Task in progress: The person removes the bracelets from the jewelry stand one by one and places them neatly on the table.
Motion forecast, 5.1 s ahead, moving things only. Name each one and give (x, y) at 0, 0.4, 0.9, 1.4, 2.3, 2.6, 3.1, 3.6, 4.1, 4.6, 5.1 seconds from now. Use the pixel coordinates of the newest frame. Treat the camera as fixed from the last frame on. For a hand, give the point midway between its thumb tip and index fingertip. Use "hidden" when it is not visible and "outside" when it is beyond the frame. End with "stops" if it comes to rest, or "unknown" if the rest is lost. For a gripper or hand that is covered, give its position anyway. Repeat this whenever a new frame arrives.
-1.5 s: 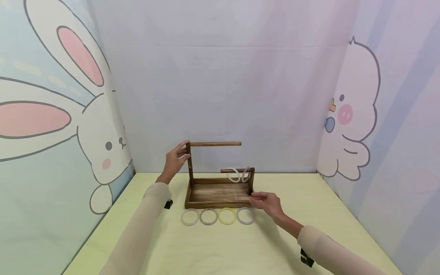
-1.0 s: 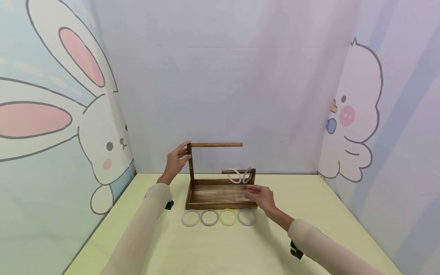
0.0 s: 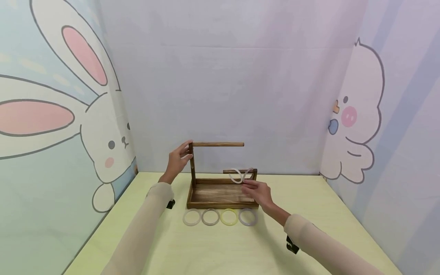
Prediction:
right hand: (243, 187) (243, 186) (240, 187) (237, 184) (232, 182) (230, 182) stops

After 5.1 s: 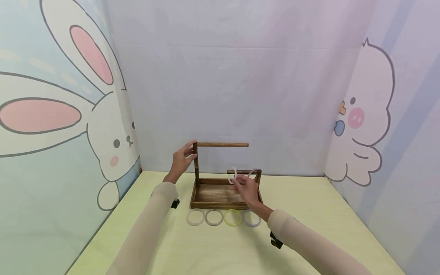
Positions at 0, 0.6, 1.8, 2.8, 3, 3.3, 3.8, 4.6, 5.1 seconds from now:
white bangle bracelet: (233, 176) (230, 176) (222, 183) (211, 202) (210, 206) (208, 213) (203, 224) (203, 229) (204, 233)
right hand: (233, 180) (234, 179) (227, 186) (218, 203) (217, 208) (214, 214) (210, 223) (209, 228) (212, 229)

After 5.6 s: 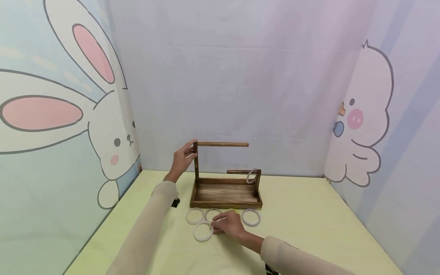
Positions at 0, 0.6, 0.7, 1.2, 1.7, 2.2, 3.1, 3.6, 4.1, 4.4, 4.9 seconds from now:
right hand: (211, 226) (212, 227) (212, 226) (212, 227) (218, 217) (233, 194) (249, 180) (247, 179) stops

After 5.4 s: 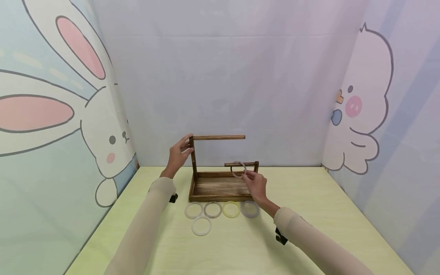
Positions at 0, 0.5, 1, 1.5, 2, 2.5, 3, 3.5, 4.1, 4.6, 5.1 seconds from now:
translucent bangle with brown patch: (239, 170) (235, 170) (229, 170) (226, 170) (222, 174) (220, 181) (224, 195) (222, 205) (221, 215) (222, 221) (221, 224)
right hand: (243, 175) (240, 175) (234, 175) (231, 174) (227, 177) (227, 183) (231, 197) (230, 208) (230, 217) (229, 223) (229, 224)

